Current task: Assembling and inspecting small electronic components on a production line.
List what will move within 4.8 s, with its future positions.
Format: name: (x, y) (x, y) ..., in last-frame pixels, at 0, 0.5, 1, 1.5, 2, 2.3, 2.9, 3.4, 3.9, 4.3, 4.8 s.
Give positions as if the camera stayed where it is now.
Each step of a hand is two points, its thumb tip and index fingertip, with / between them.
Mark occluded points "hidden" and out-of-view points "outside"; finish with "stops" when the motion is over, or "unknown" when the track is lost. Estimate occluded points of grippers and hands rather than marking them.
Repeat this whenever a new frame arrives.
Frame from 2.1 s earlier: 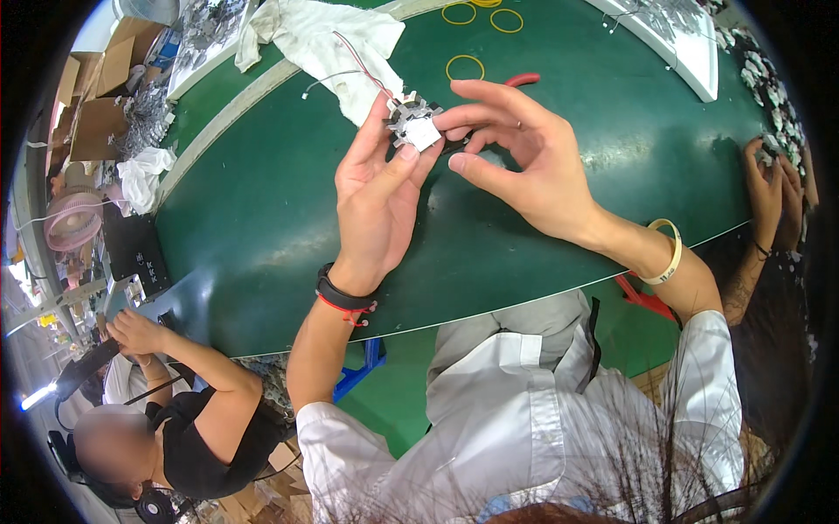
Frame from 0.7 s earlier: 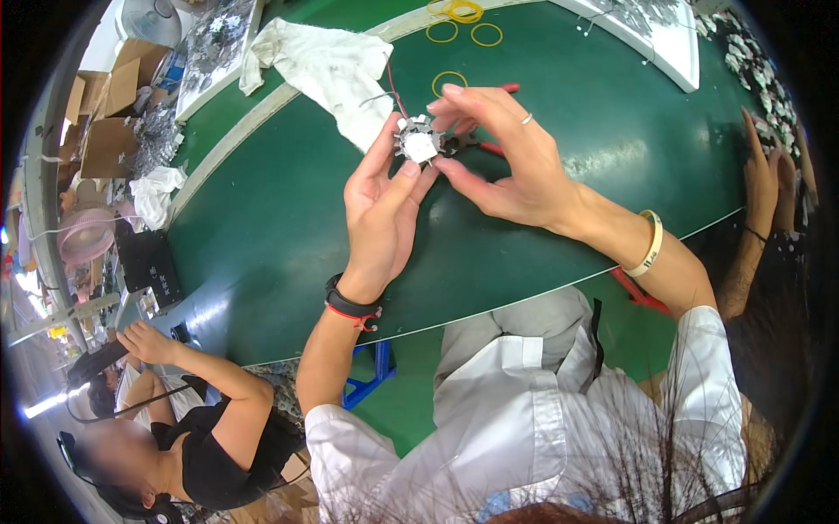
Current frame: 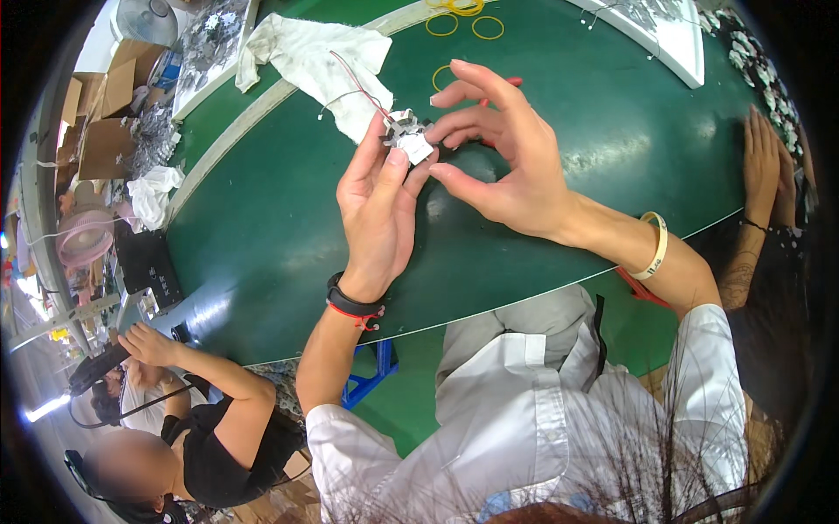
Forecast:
small black-and-white wired component: (408, 138) (397, 135) (246, 178) (217, 221) (214, 223) (214, 223) hidden hidden hidden hidden hidden
white cloth rag: (328, 64) (328, 64) (328, 64) (328, 64) (325, 70) (357, 81) (326, 93) (323, 87) (330, 52) (336, 58) (349, 50)
left hand: (395, 150)/(383, 109) (383, 147)/(376, 107) (264, 182)/(244, 169) (226, 217)/(219, 222) (347, 144)/(306, 109) (374, 107)/(366, 88) (339, 124)/(323, 108) (316, 109)/(308, 92) (369, 115)/(343, 61) (325, 104)/(302, 81) (382, 124)/(385, 110)
right hand: (443, 167)/(444, 68) (438, 183)/(429, 72) (532, 57)/(434, 61) (373, 93)/(332, 38) (356, 84)/(340, 26) (382, 86)/(374, 55) (340, 173)/(342, 76) (463, 8)/(380, 32) (416, 37)/(372, 36) (374, 87)/(378, 26) (617, 131)/(660, 57)

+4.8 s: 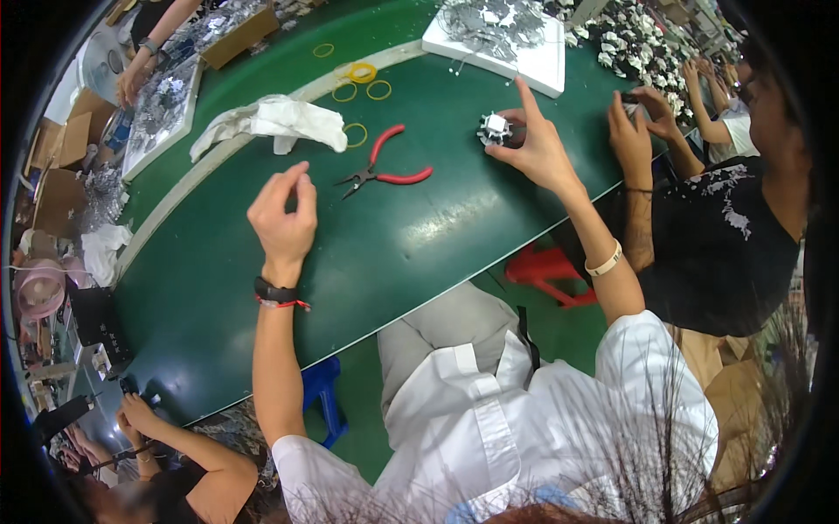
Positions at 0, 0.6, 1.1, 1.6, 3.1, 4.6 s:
small black-and-white wired component: (494, 130) (347, 185) (283, 163) (265, 156) (296, 168) (282, 185)
red-handled pliers: (375, 169) (375, 169) (375, 169) (370, 156) (344, 161) (339, 187)
left hand: (302, 176)/(304, 165) (364, 203)/(337, 149) (303, 172)/(262, 144) (285, 164)/(251, 141) (314, 181)/(288, 143) (293, 191)/(268, 155)
right hand: (490, 152)/(520, 82) (373, 166)/(296, 118) (384, 194)/(347, 130) (391, 168)/(369, 129) (364, 187)/(332, 135) (367, 178)/(341, 158)

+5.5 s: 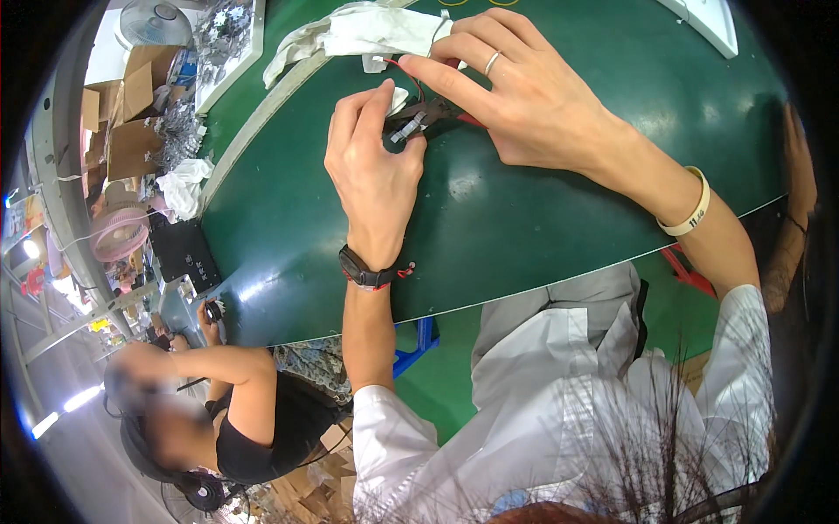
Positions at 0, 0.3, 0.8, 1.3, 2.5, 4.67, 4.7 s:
small black-and-white wired component: (404, 118) (404, 117) (375, 108) (390, 108) (374, 101) (421, 87) (421, 87)
red-handled pliers: (448, 114) (452, 109) (425, 110) (418, 110) (445, 80) (455, 150) (455, 150)
left hand: (410, 134)/(392, 86) (410, 130)/(393, 84) (345, 98)/(378, 81) (357, 96)/(385, 91) (408, 116)/(348, 74) (408, 112)/(405, 64) (409, 112)/(405, 65)
right hand: (472, 117)/(415, 64) (479, 94)/(434, 70) (473, 76)/(416, 70) (476, 82)/(427, 65) (492, 92)/(436, 51) (451, 103)/(437, 67) (451, 103)/(436, 67)

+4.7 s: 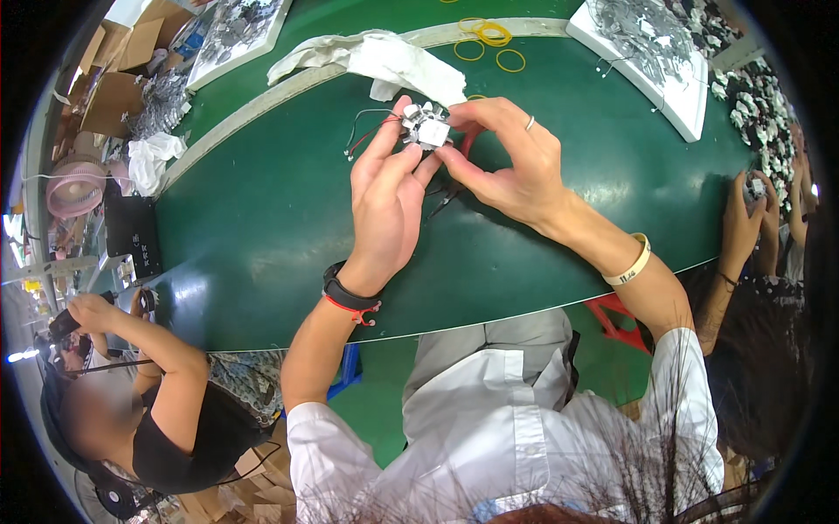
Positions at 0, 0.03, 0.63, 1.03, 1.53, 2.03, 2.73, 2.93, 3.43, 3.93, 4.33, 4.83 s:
small black-and-white wired component: (426, 126) (426, 126) (422, 127) (419, 126) (380, 124) (440, 176) (428, 183) (431, 184) (428, 191) (435, 191) (435, 191) (441, 204)
left hand: (410, 144)/(414, 102) (411, 144)/(414, 102) (419, 145)/(416, 100) (424, 152)/(415, 98) (410, 144)/(379, 98) (441, 194)/(430, 158) (447, 200)/(429, 171) (451, 202)/(434, 173) (444, 201)/(427, 177) (445, 201)/(416, 180) (441, 204)/(432, 177) (441, 208)/(434, 181)
right hand: (447, 146)/(450, 112) (447, 146)/(449, 112) (452, 144)/(443, 105) (450, 143)/(447, 106) (453, 151)/(440, 94) (458, 180)/(414, 121) (453, 186)/(398, 134) (453, 189)/(397, 140) (459, 188)/(390, 164) (457, 186)/(385, 167) (471, 180)/(391, 158) (464, 187)/(381, 173)

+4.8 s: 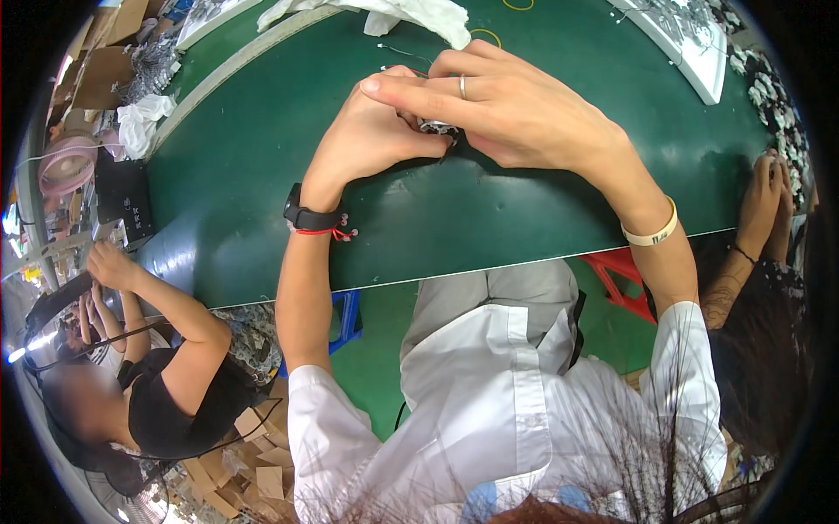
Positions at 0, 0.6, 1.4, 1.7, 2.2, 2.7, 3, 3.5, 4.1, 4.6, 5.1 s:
small black-and-white wired component: (437, 126) (320, 68) (215, 131) (216, 127) (206, 142) hidden hidden hidden hidden hidden hidden
small black-and-white wired component: hidden hidden (684, 135) (684, 135) (684, 135) (684, 135) (684, 135) (656, 127) (578, 52) (478, 29) (448, 34)
white cloth rag: (387, 12) (387, 12) (387, 12) outside outside outside outside (387, 30) (359, 11) stops
left hand: (441, 144)/(433, 116) (331, 91)/(322, 57) (227, 129)/(223, 131) (227, 127)/(222, 132) (331, 131)/(302, 95) (421, 39)/(418, 27) (400, 42)/(404, 34) (383, 34)/(344, 7) (475, 78)/(472, 52) (482, 68)/(452, 17) (418, 41)/(409, 5)
right hand: (465, 118)/(369, 96) (533, 55)/outside (459, 39)/outside (473, 36)/outside (460, 43)/outside (428, 43)/outside (417, 85)/(406, 43) (686, 169)/(646, 92) (551, 82)/outside (467, 53)/outside (483, 38)/outside

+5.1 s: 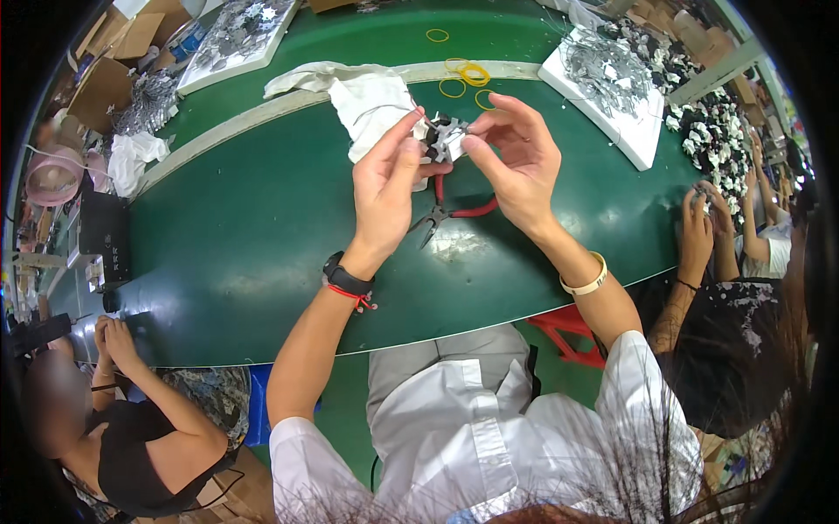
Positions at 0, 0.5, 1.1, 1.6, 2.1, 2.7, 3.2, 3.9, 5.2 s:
small black-and-white wired component: (443, 139) (432, 151) (388, 142) (425, 135) (436, 143) (449, 152) (452, 147) (428, 162) (432, 172)
red-handled pliers: (446, 210) (446, 210) (450, 215) (483, 164) (483, 165) (485, 169) (484, 170) (470, 157) (479, 164)
left hand: (415, 140)/(408, 104) (435, 169)/(420, 107) (384, 155)/(397, 106) (414, 148)/(427, 104) unknown
right hand: (467, 142)/(487, 94) (460, 170)/(453, 120) (463, 223)/(452, 184) (472, 192)/(476, 153) (479, 199)/(474, 144) (486, 200)/(475, 146) (485, 193)/(476, 163) (502, 161)/(482, 104) (511, 160)/(479, 94)

